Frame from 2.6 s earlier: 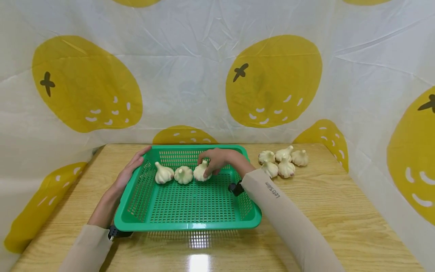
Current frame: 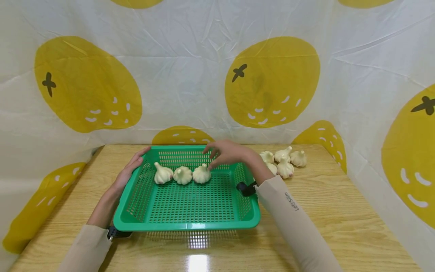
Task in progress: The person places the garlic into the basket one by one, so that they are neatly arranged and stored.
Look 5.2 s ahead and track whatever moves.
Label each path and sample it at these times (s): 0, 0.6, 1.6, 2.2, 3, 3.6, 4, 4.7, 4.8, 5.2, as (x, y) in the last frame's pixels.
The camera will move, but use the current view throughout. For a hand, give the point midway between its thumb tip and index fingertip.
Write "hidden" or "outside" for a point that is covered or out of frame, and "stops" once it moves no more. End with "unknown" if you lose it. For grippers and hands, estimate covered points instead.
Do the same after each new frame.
right hand: (209, 162) (218, 150) (257, 142) (271, 142) (288, 138) (304, 139) (307, 144) (303, 155) stops

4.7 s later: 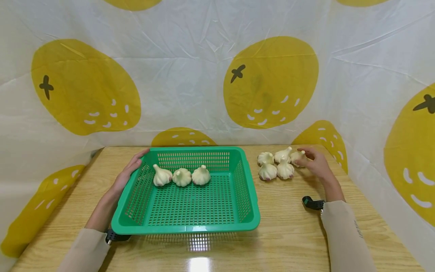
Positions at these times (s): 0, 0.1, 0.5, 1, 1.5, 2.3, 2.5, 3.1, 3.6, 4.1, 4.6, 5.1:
white garlic bulb: (298, 159) (298, 159) (299, 159) (300, 160) (301, 160) (304, 158) (306, 156) (307, 151) (306, 147) (301, 143) (297, 141) (294, 138)
right hand: (302, 155) (301, 156) (301, 157) (302, 160) (302, 160) (305, 157) (307, 155) (307, 149) (306, 145) (300, 142) (296, 140) (293, 138)

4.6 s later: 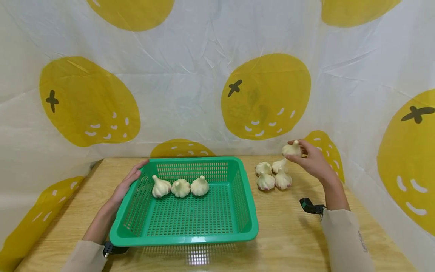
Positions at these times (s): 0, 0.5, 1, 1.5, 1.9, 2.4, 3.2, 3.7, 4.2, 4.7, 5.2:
white garlic bulb: (292, 150) (288, 148) (285, 148) (280, 148) (277, 149) (271, 150) (260, 154) (251, 157) (240, 159) (229, 160) (221, 163)
right hand: (292, 149) (289, 147) (285, 147) (280, 147) (276, 148) (270, 150) (259, 154) (250, 157) (240, 160) (228, 162) (221, 166)

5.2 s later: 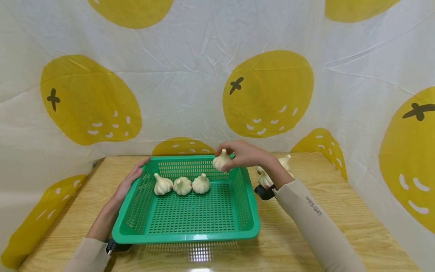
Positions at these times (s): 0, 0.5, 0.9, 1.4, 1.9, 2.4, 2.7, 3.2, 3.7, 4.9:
white garlic bulb: (222, 162) (220, 167) (219, 169) (218, 171) (211, 221) (211, 221) (211, 221) (211, 221) (216, 222) (232, 220)
right hand: (223, 165) (221, 169) (219, 170) (218, 170) (223, 169) (215, 182) (202, 199) (198, 215) (206, 224) (226, 226)

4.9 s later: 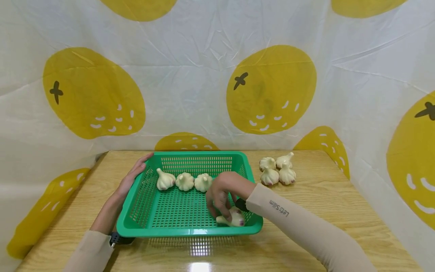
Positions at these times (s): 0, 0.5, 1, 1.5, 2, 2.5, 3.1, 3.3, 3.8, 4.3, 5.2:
white garlic bulb: (234, 218) (232, 214) (228, 194) (224, 180) (223, 180) stops
right hand: (227, 223) (225, 214) (226, 187) (228, 173) (231, 168) (228, 167) (223, 168) (223, 162) (252, 147) (286, 149) (293, 164)

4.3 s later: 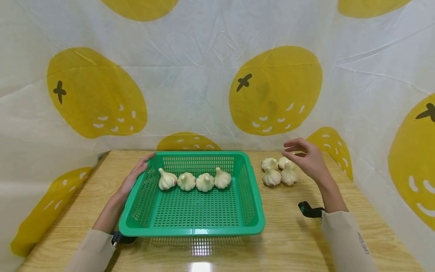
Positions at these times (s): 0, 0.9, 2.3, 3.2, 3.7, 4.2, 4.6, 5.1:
white garlic bulb: (289, 177) (289, 177) (290, 178) (292, 178) (293, 170) (292, 163) (288, 163) (284, 162)
right hand: (288, 149) (296, 164) (296, 173) (299, 173) (301, 165) (298, 159) (294, 158) (289, 157)

